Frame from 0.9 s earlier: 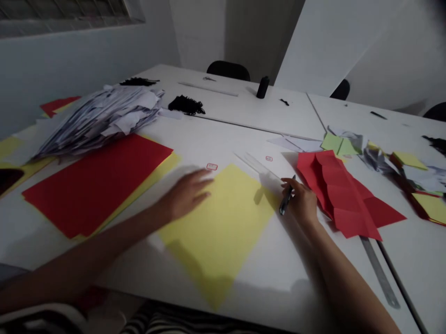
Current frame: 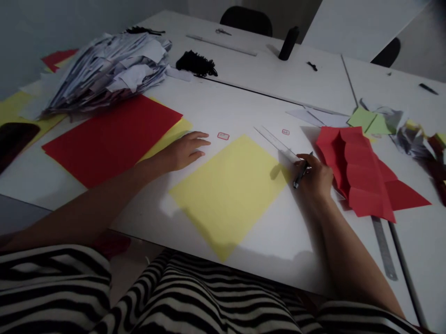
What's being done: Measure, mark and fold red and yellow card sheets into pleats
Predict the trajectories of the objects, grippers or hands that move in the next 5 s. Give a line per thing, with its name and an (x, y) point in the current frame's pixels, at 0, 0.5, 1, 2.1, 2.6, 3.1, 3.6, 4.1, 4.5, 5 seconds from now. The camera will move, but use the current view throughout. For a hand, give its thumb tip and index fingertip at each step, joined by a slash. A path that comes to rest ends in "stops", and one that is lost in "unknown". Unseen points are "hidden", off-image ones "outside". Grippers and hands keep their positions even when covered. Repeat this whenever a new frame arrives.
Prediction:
yellow card sheet: (231, 192) (228, 193) (228, 194) (228, 176) stops
clear plastic ruler: hidden hidden hidden (304, 163) (308, 163) (306, 162) (298, 164) (248, 178) (250, 183) (249, 182)
black pen: hidden hidden hidden (311, 167) (321, 165) (324, 164) (318, 166) (255, 198) (265, 185) (304, 168)
left hand: (205, 152)/(210, 146) (218, 157)/(226, 156) (228, 168)/(236, 160) (196, 127)/(201, 123) (199, 130)/(204, 125) (196, 129)/(200, 125) (209, 139)/(214, 138) (246, 159)/(250, 152) (248, 157)/(249, 157) (248, 156)/(246, 154)

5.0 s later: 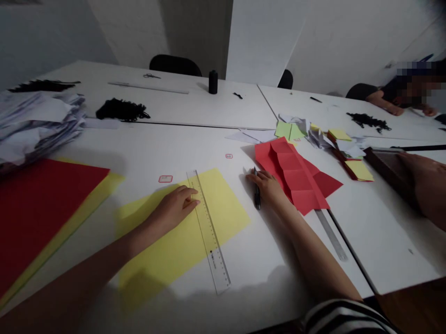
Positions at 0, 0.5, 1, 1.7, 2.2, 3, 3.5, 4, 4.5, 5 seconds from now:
clear plastic ruler: (208, 227) (209, 228) (215, 223) (215, 216) stops
black pen: (256, 190) (252, 179) stops
left hand: (198, 200)/(198, 197) (207, 215)/(206, 196) (212, 211)/(209, 194) (208, 209)/(210, 191) stops
right hand: (259, 182)/(247, 177) (238, 194)/(228, 186) (224, 210)/(219, 198) (233, 190)/(231, 184) (240, 185)/(237, 179) (238, 184)/(235, 182) (238, 184)/(235, 183) (239, 186)/(236, 181) stops

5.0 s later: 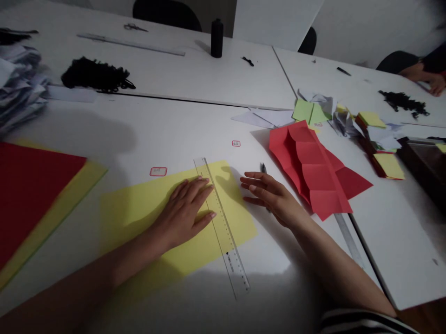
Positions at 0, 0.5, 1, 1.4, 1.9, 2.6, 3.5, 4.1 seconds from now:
right hand: (251, 187)/(246, 176) (248, 188)/(244, 175) (248, 189)/(245, 173) (247, 188)/(245, 173) (245, 188)/(239, 179) (242, 191)/(237, 184) stops

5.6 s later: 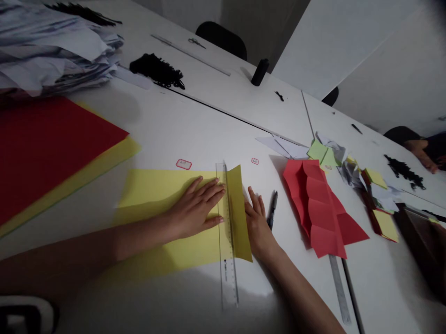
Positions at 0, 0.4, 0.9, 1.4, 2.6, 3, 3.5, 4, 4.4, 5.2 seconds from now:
left hand: (224, 218)/(226, 193) (221, 218)/(226, 196) (215, 217)/(227, 194) (221, 218)/(225, 197) (223, 218)/(225, 196) stops
right hand: (236, 220)/(228, 200) (238, 218)/(225, 198) (243, 238)/(228, 217) (244, 280)/(229, 262) (242, 241)/(231, 229) (248, 263)/(233, 250) (247, 261)/(236, 249) (237, 218)/(229, 209) (234, 198)/(227, 197) (231, 176)/(226, 177)

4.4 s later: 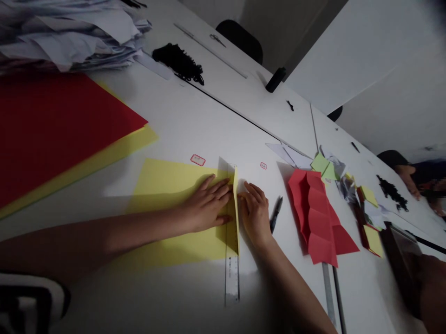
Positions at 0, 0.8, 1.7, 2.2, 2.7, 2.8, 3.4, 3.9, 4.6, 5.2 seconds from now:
right hand: (243, 198)/(236, 196) (242, 176)/(236, 176) (248, 206)/(252, 185) (259, 201)/(255, 192) (261, 202)/(253, 194) (253, 206)/(245, 195) (242, 201)/(237, 185) (243, 185)/(236, 174) (245, 210)/(238, 198) (245, 215)/(238, 202)

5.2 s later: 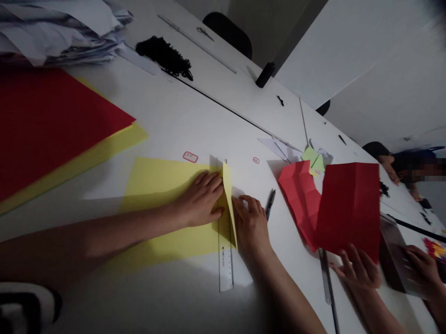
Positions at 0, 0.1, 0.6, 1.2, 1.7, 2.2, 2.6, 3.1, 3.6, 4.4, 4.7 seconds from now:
left hand: (222, 208)/(224, 192) (222, 208)/(225, 191) (218, 208)/(226, 190) (220, 211)/(226, 189) (218, 210)/(226, 188) (221, 209)/(226, 195) (223, 206)/(233, 205) (222, 206)/(230, 196) (221, 207)/(229, 197) (217, 208)/(226, 181) (217, 209)/(223, 181)
right hand: (239, 210)/(232, 197) (239, 211)/(232, 198) (241, 222)/(233, 207) (244, 238)/(235, 223) (249, 262)/(236, 247) (257, 244)/(250, 230) (259, 200)/(252, 190) (251, 203)/(248, 196) (256, 203)/(246, 196) (237, 205)/(231, 191) (237, 194)/(230, 182)

